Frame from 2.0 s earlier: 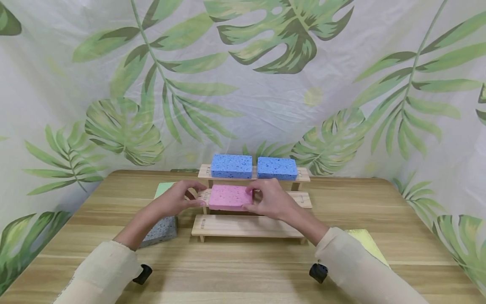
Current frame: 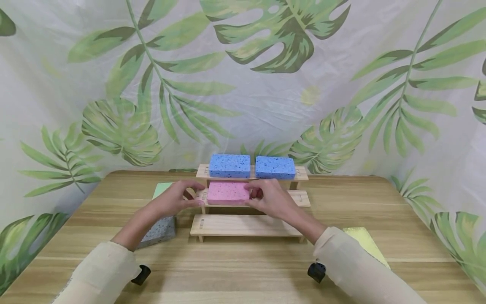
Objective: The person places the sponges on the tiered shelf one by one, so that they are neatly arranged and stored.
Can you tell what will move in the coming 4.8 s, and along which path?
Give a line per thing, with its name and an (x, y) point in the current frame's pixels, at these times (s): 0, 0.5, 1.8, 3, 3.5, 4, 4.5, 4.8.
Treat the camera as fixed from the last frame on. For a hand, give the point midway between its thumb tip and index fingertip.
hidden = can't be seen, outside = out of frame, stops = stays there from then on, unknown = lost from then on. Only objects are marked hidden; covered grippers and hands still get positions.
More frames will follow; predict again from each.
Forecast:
yellow sponge: (366, 245) (366, 245) (366, 245) (364, 251) (349, 232) (344, 222) (342, 219) (341, 208)
right hand: (235, 195) (242, 195) (310, 199) (347, 234) (348, 222) (343, 224) (342, 221) (342, 213)

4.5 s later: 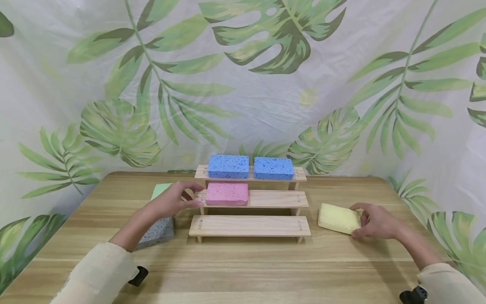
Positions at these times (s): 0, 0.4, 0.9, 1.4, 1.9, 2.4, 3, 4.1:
yellow sponge: (339, 219) (339, 207) (338, 194) (336, 194) (333, 195) (326, 201) (309, 201) (281, 201)
right hand: (340, 221) (340, 213) (339, 200) (339, 199) (336, 200) (329, 204) (311, 202) (286, 200)

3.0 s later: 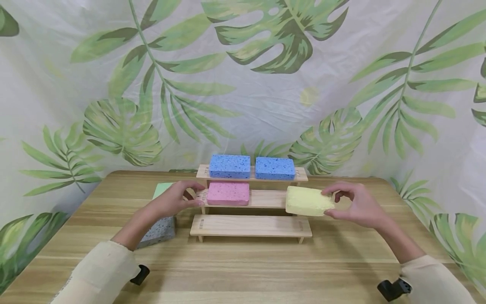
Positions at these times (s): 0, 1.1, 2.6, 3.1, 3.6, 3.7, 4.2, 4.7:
yellow sponge: (310, 201) (283, 201) (275, 197) stops
right hand: (313, 202) (287, 200) (280, 200) (280, 199) (279, 195) (279, 195) (279, 195) (293, 195)

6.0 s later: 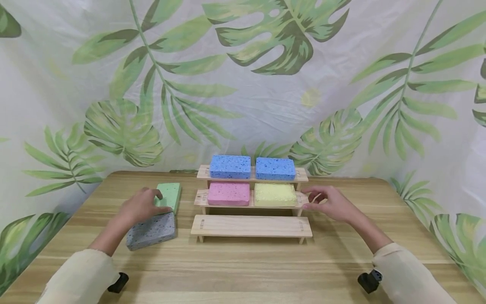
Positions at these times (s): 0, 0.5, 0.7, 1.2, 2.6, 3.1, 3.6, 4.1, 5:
green sponge: (168, 198) (169, 197) (169, 196) (169, 195) (170, 194) (186, 196) (206, 201) (217, 206) (233, 212)
left hand: (158, 204) (160, 201) (158, 199) (157, 199) (150, 197) (161, 200) (178, 204) (190, 205) (207, 213)

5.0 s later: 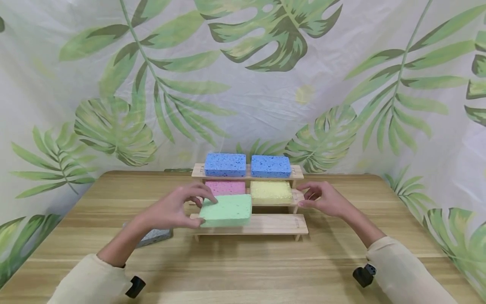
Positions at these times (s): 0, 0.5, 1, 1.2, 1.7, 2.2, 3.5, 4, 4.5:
green sponge: (226, 210) (240, 218) (253, 223) (256, 225) (264, 226) (268, 225) (272, 223) stops
left hand: (202, 212) (216, 219) (229, 226) (232, 227) (240, 229) (244, 229) (248, 228) (249, 224) (251, 221)

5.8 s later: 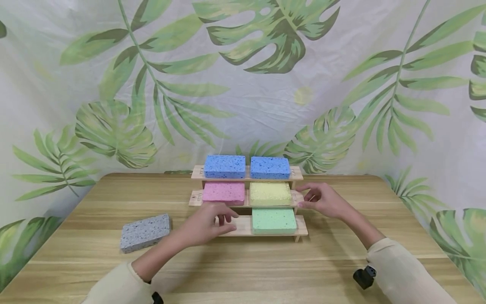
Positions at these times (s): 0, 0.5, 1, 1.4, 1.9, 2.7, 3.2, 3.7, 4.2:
gray speckled sponge: (146, 232) (146, 232) (146, 232) (146, 232) (148, 234) (155, 221) (155, 221) (154, 220) (152, 217)
left hand: (228, 221) (203, 218) (180, 212) (163, 212) (150, 222) (149, 216) (140, 222) stops

